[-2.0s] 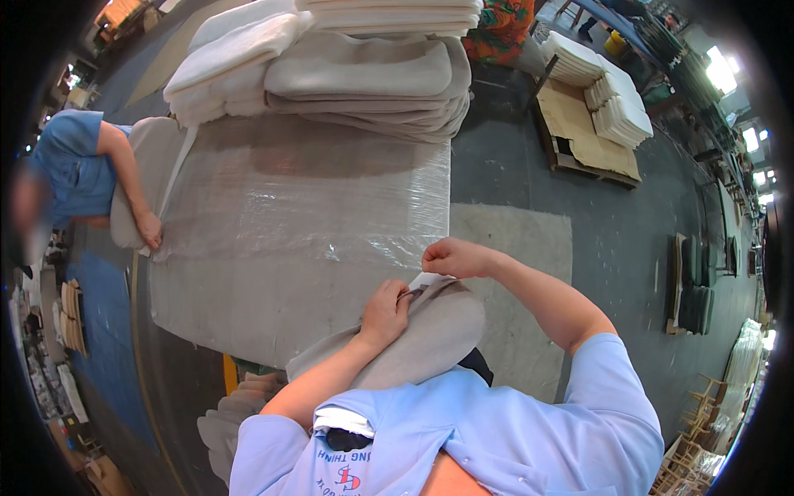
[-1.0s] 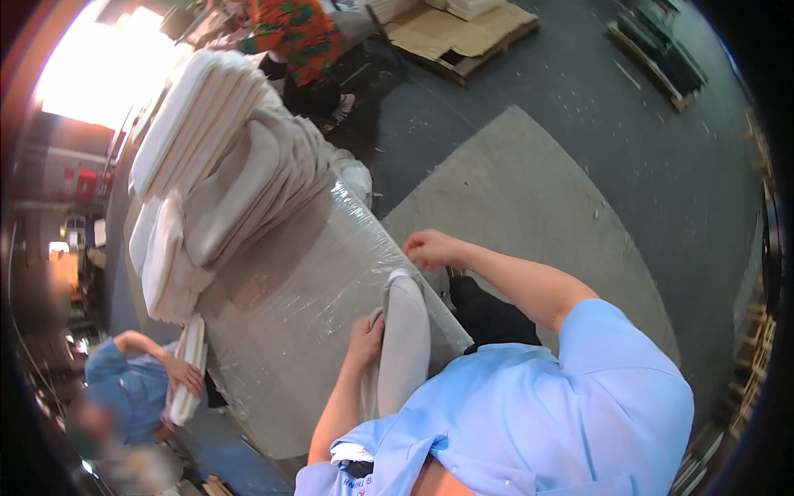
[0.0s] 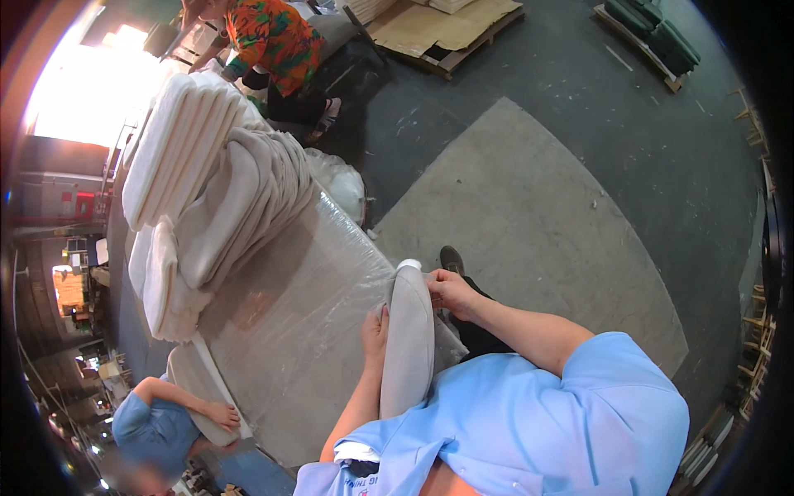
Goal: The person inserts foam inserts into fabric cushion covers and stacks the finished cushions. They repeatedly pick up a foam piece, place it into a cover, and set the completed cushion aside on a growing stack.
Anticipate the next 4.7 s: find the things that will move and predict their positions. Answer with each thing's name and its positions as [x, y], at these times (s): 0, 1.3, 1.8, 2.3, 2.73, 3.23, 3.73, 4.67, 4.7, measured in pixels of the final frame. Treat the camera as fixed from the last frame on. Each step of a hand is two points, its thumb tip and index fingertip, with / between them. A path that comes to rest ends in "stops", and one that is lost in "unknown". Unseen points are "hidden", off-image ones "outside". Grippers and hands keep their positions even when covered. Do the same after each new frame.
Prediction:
gray fabric cushion cover with foam insert: [407, 347] [446, 347] [444, 346] [441, 350] [426, 344] [427, 349] [434, 351] [440, 355] [440, 355]
left hand: [385, 305]/[390, 303] [412, 297]/[409, 313] [417, 288]/[413, 303] [420, 282]/[414, 297] [417, 289]/[408, 297] [414, 290]/[415, 281] [425, 282]/[419, 284] [442, 277]/[437, 284] [442, 278]/[437, 285]
right hand: [420, 277]/[420, 279] [440, 275]/[428, 303] [445, 293]/[435, 315] [442, 301]/[434, 317] [442, 264]/[444, 266] [418, 277]/[421, 277] [431, 271]/[436, 269] [451, 288]/[451, 289] [450, 289]/[450, 290]

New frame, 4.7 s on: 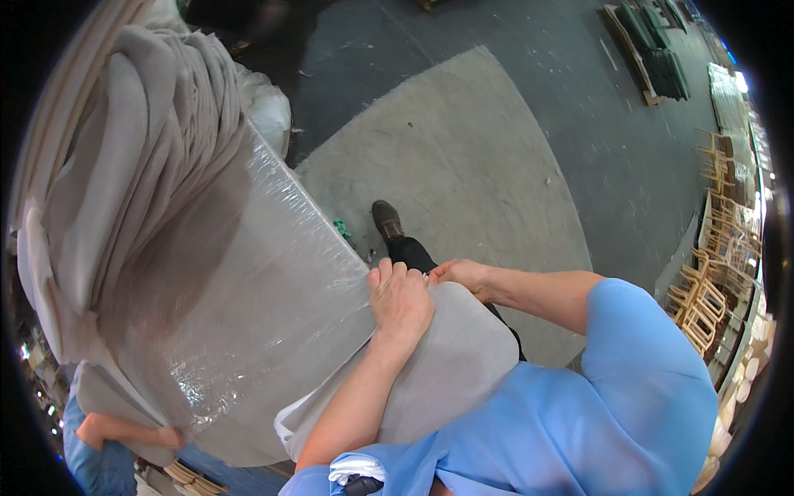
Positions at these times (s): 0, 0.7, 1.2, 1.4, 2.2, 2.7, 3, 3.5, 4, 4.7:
gray fabric cushion cover with foam insert: [422, 372] [423, 377] [400, 377] [406, 381] [407, 380] [411, 383] [413, 387] [399, 391] [384, 347] [271, 464]
left hand: [425, 278]/[416, 283] [444, 316]/[442, 285] [414, 304]/[421, 285] [395, 344]/[400, 320] [406, 329]/[409, 302] [407, 332]/[409, 304] [414, 334]/[416, 306] [426, 319]/[426, 295] [313, 480]/[312, 468] [295, 492]/[257, 476]
right hand: [425, 284]/[427, 286] [462, 243]/[423, 247] [454, 240]/[415, 240] [472, 243]/[436, 247] [455, 228]/[407, 249] [413, 228]/[394, 244] [409, 263]/[396, 254] [393, 239]/[388, 244] [407, 253]/[414, 254] [384, 359]/[370, 299]

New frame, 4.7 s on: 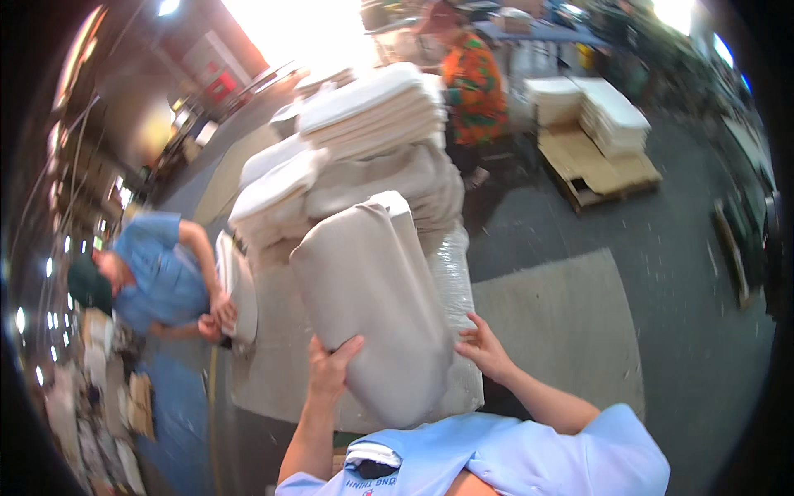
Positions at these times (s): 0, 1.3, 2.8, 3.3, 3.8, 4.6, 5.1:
gray fabric cushion cover with foam insert: [376, 310] [427, 364] [434, 360] [433, 360] [440, 364] [464, 391] [476, 405]
left hand: [359, 339]/[349, 320] [521, 307]/[511, 319] [490, 341]/[485, 333] [488, 341]/[484, 335] [494, 337]/[488, 338] [508, 345]/[499, 350] [505, 355]/[498, 359]
right hand: [457, 344]/[468, 313] [486, 351]/[474, 349] [491, 348]/[480, 355] [491, 347]/[478, 353] [494, 346]/[482, 353] [514, 352]/[503, 351] [507, 354]/[495, 360]

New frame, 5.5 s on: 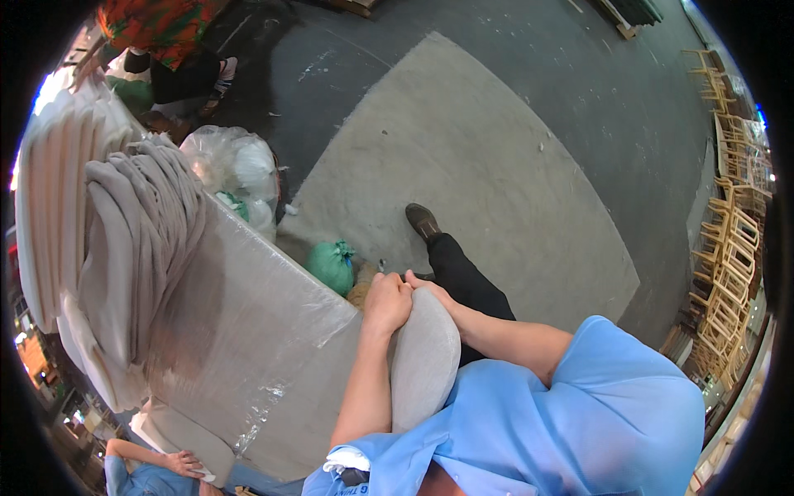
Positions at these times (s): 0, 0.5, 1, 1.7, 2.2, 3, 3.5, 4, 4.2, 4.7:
gray fabric cushion cover with foam insert: [422, 366] [428, 367] [400, 364] [411, 370] [416, 374] [399, 381] [403, 375] [400, 379] [402, 376] [406, 376]
left hand: [406, 284]/[400, 290] [399, 277]/[397, 277] [370, 329]/[382, 318] [377, 331]/[395, 330] [374, 330]/[392, 328] [362, 376]/[358, 370] [367, 368]/[352, 359] [362, 393]/[359, 390] [358, 388]/[365, 387] [352, 385]/[359, 389]
right hand: [406, 275]/[395, 295] [392, 288]/[389, 294] [439, 270]/[418, 272] [424, 252]/[396, 280] [412, 270]/[391, 304] [351, 325]/[347, 321] [361, 350]/[356, 336] [355, 350]/[354, 315] [339, 348]/[348, 323] [334, 341]/[344, 322]

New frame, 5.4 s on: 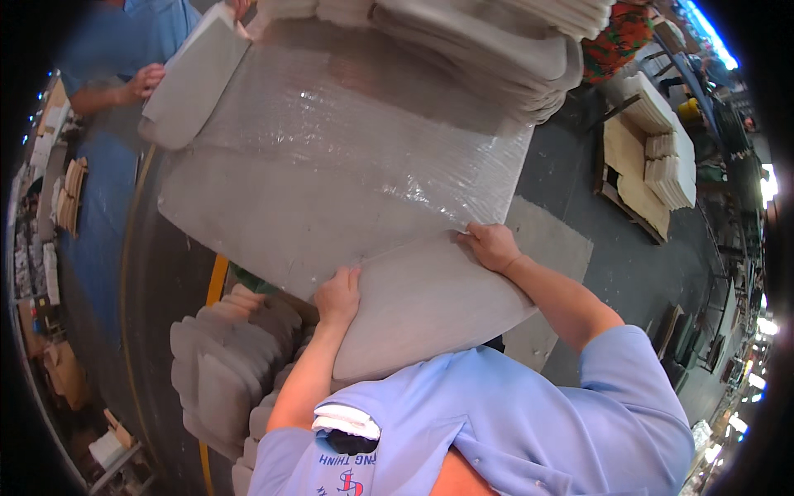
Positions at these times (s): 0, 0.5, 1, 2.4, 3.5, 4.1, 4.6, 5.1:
gray fabric cushion cover with foam insert: [424, 304] [423, 305] [510, 185] [441, 291] [427, 299] [439, 303] stops
left hand: [355, 271]/[349, 279] [327, 307]/[329, 310] [347, 278]/[361, 256] [402, 257]/[393, 253] [360, 251]/[353, 248] [357, 341]/[332, 335] [350, 330]/[336, 337] [339, 317]/[347, 334]
right hand: [460, 234]/[468, 233] [529, 272]/[521, 266] [561, 272]/[565, 223] [426, 252]/[412, 226] [443, 195]/[443, 192] [499, 230]/[510, 218] [493, 222]/[511, 231] [489, 218]/[501, 238]

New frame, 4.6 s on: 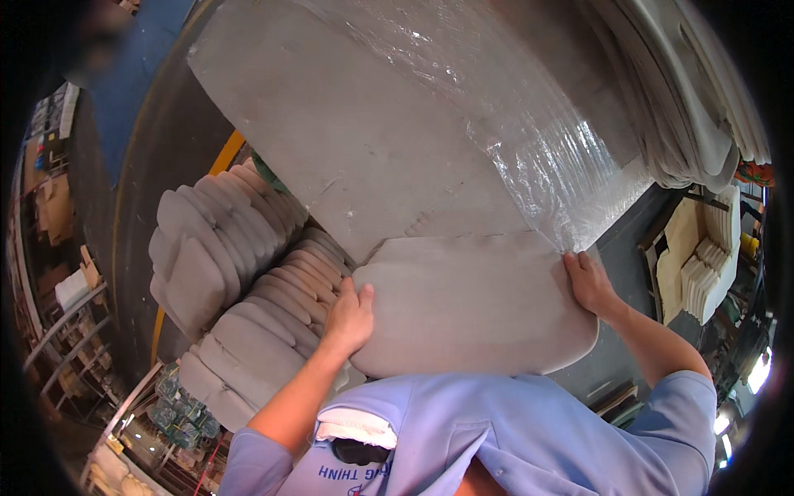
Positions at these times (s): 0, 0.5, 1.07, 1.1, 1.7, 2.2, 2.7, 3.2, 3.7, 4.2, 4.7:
gray fabric cushion cover with foam insert: [469, 306] [471, 305] [465, 286] [466, 278] [477, 244] [514, 236] [505, 230] [504, 243] [505, 250] [512, 243] [506, 204]
left hand: [368, 285]/[347, 278] [361, 263]/[359, 279] [332, 203]/[356, 205] [319, 193]/[351, 190] [349, 18]/[425, 17] [402, 18]/[463, 14] [417, 30]/[458, 23] outside [600, 0]/[589, 53] [463, 15]/[500, 29] [466, 8]/[490, 19]
right hand: [568, 251]/[574, 265] [567, 243]/[562, 264] [597, 250]/[576, 257] [606, 259]/[582, 262] [526, 318]/[515, 307] [513, 112]/[510, 73] [471, 55]/[463, 49] [470, 70]/[462, 62] [489, 93]/[477, 91] [515, 93]/[500, 88] outside

